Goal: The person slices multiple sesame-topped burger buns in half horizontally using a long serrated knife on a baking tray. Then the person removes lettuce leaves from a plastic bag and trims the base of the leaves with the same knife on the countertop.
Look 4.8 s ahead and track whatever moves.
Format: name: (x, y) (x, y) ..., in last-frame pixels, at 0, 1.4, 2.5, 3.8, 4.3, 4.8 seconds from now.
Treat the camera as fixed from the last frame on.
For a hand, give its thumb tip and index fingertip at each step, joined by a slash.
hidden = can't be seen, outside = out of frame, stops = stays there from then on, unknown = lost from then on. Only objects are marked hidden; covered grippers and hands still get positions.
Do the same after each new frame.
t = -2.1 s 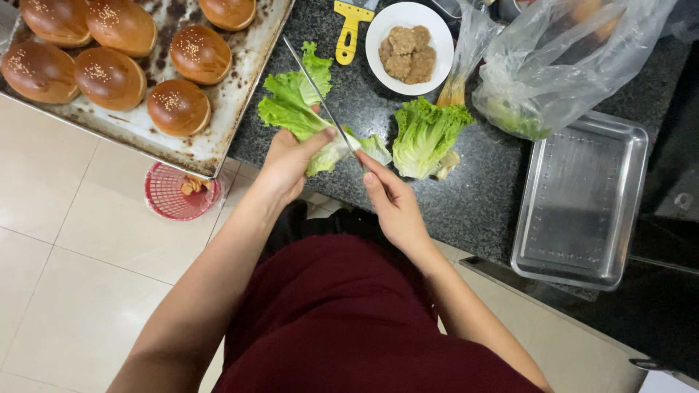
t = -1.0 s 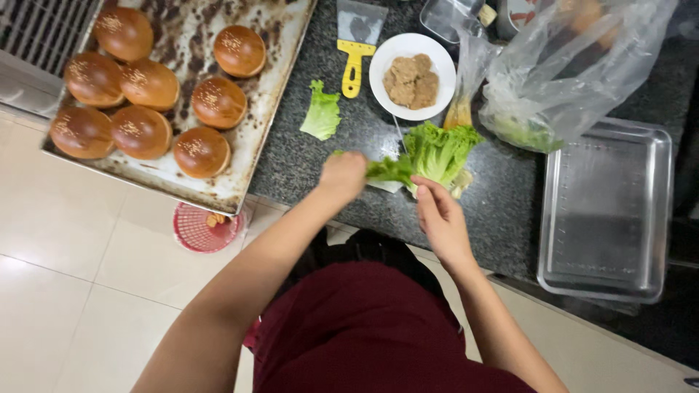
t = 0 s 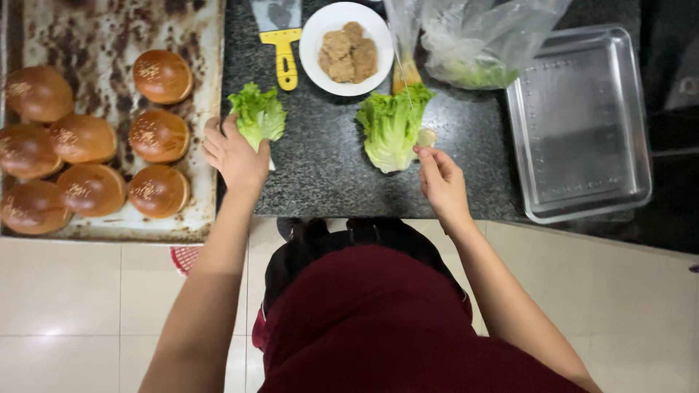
long serrated knife with wooden handle: (415, 122) (423, 121) (402, 108) (436, 105) (458, 115) (456, 106)
small head of green lettuce: (392, 128) (389, 120) (374, 126) (386, 130) stops
narrow lettuce leaf with pointed white stem: (256, 120) (241, 131) stops
broad ruffled lettuce leaf: hidden hidden hidden (408, 113) (424, 123) (400, 135)
left hand: (266, 142)/(235, 121) (383, 125)/(373, 129) (358, 136)/(352, 135) (365, 134)/(359, 136) (368, 131)/(363, 127) (393, 163)/(392, 157)
right hand: (424, 153)/(413, 151) (412, 149)/(410, 145) (388, 112)/(394, 111) (409, 132)/(408, 134) (430, 132)/(428, 136) (435, 143)/(429, 150)

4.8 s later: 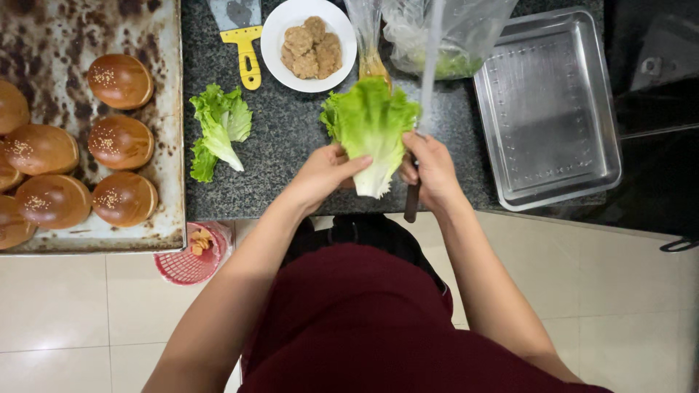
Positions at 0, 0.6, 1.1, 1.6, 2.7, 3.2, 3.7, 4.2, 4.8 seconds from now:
long serrated knife with wooden handle: (426, 98) (324, 119) (308, 121) (323, 117) (369, 116) (378, 118) (365, 118) (366, 118) (421, 121)
broad ruffled lettuce leaf: (372, 131) (268, 112) (248, 133) (286, 136) (331, 134) (338, 135) (325, 134) (326, 138) (316, 124)
left hand: (366, 160)/(367, 154) (288, 140)/(284, 135) (290, 145)/(278, 132) (320, 143)/(325, 143) (354, 131)/(349, 118) (359, 132)/(356, 122) (350, 121)/(348, 110) (353, 123)/(352, 117) (342, 121)/(338, 107)
right hand: (407, 137)/(402, 145) (346, 165)/(330, 157) (336, 166)/(315, 158) (340, 155)/(329, 160) (376, 149)/(372, 134) (385, 148)/(376, 152) (379, 149)/(369, 137) (373, 143)/(365, 147) (430, 133)/(419, 153)

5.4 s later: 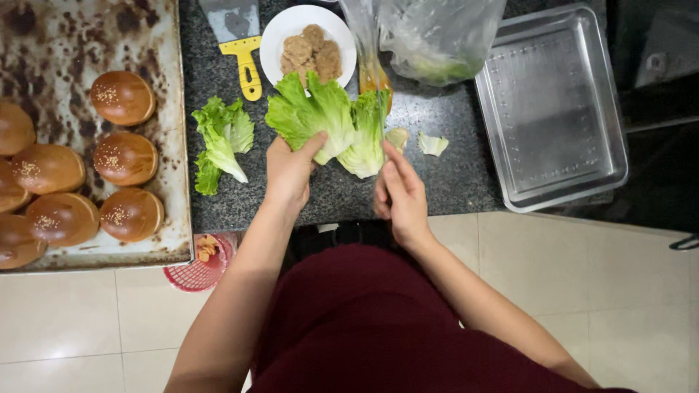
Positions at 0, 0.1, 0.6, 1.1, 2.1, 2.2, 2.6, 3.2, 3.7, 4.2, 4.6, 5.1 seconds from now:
long serrated knife with wooden handle: (381, 133) (361, 134) (313, 134) (311, 130) (311, 130) (312, 130) (314, 127) (313, 128) (314, 125) (310, 125) (307, 125) (317, 125)
broad ruffled lettuce leaf: (312, 115) (304, 115) (289, 126) (289, 128) (285, 138) (285, 138) (287, 143) (279, 151) (283, 153) (279, 156) (269, 162) (227, 166)
left hand: (323, 135)/(315, 127) (318, 136)/(310, 127) (311, 140)/(303, 131) (315, 145)/(311, 134) (313, 153)/(314, 143) (314, 154)/(314, 144) (319, 159)/(325, 151) (306, 143)/(312, 133) (314, 147)/(322, 142) (310, 149)/(322, 145) (299, 141)/(309, 137) (251, 148)/(256, 137)
right hand: (389, 165)/(382, 143) (374, 172)/(363, 149) (343, 177)/(331, 159) (341, 171)/(330, 159) (337, 168)/(341, 186) (339, 168)/(340, 182) (338, 166)/(341, 186) (341, 168)/(348, 190) (340, 166)/(345, 188) (337, 166)/(343, 192) (330, 167)/(318, 136) (338, 164)/(318, 146)

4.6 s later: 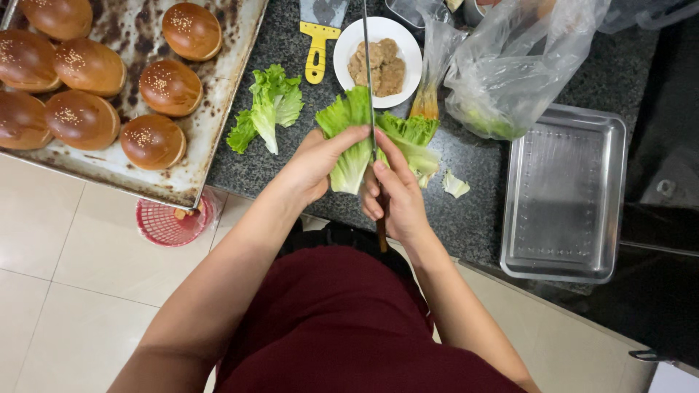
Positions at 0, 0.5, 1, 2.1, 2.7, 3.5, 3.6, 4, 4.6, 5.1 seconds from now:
long serrated knife with wooden handle: (372, 118) (380, 122) (403, 127) (415, 133) (395, 124) (409, 128) (411, 127) (439, 129) (460, 140) (459, 143)
small head of green lettuce: (415, 142) (415, 142) (415, 142) (415, 142) (415, 142) (415, 142) (415, 142) (415, 142) (435, 146) (438, 144)
narrow lettuce leaf with pointed white stem: (261, 112) (261, 112) (261, 112) (261, 112) (273, 101) (338, 119) (339, 118) (340, 124) stops
broad ruffled lettuce leaf: (346, 133) (297, 124) (288, 137) (347, 107) (336, 118) hidden hidden hidden hidden hidden
left hand: (362, 128)/(369, 129) (310, 119)/(314, 112) (295, 134)/(294, 130) (344, 125)/(330, 97) (264, 131)/(246, 109) (335, 152)/(320, 124) (334, 153)/(319, 125) (373, 166)/(374, 141) (406, 175)/(401, 132) (416, 176)/(399, 153)
right hand: (379, 163)/(375, 132) (386, 164)/(371, 141) (406, 159)/(389, 148) (417, 162)/(399, 153) (401, 151)/(381, 147) (411, 156)/(392, 150) (412, 156)/(393, 150) (439, 154)/(422, 148) (456, 167)/(440, 161) (456, 167)/(440, 161)

